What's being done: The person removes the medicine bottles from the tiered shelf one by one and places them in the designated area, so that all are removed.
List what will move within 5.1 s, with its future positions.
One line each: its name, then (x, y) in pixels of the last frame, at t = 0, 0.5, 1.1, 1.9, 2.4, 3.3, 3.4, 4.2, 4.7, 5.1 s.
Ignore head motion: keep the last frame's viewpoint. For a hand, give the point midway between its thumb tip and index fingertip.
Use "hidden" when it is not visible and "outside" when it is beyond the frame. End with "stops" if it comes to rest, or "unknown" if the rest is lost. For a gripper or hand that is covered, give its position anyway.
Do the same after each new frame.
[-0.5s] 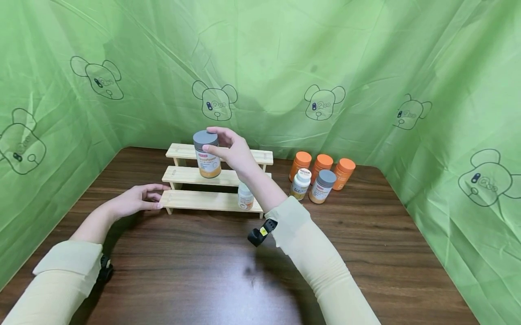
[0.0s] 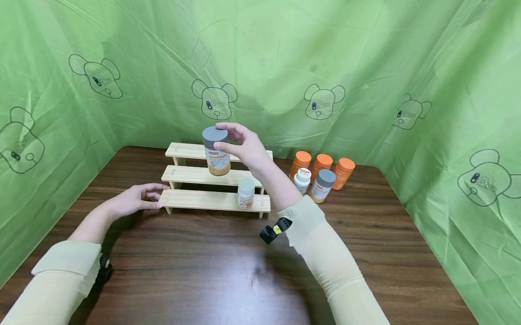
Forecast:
large gray-lidded supplement bottle: (217, 151) (227, 150) (246, 145) (286, 147) (317, 151) (361, 163) (362, 166) (360, 178) (353, 184) (346, 188)
right hand: (213, 133) (225, 133) (247, 128) (291, 131) (323, 136) (372, 152) (373, 155) (371, 170) (362, 176) (355, 180)

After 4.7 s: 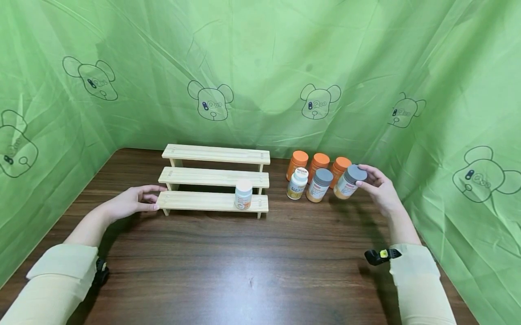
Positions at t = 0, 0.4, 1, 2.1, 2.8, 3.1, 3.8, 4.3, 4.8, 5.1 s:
right hand: (359, 174) (352, 179) (350, 180) (357, 173) (357, 164) (351, 162) (327, 155) (306, 158) (283, 165) (269, 171)

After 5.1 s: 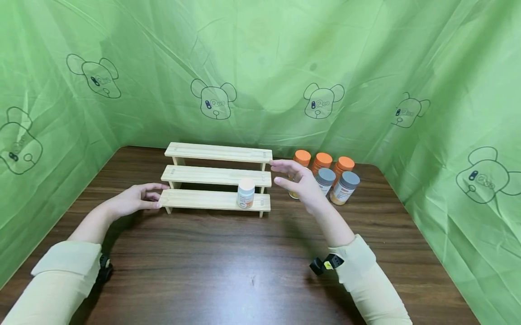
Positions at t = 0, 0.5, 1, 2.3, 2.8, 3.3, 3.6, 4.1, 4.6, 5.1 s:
small white bottle with pale blue and orange label: (246, 193) (246, 193) (246, 193) (247, 195) (256, 196) (272, 193) (282, 193) (295, 197) (301, 203) hidden
right hand: (272, 171) (255, 179) (247, 183) (244, 188) (253, 188) (271, 186) (282, 186) (295, 191) (302, 196) unknown

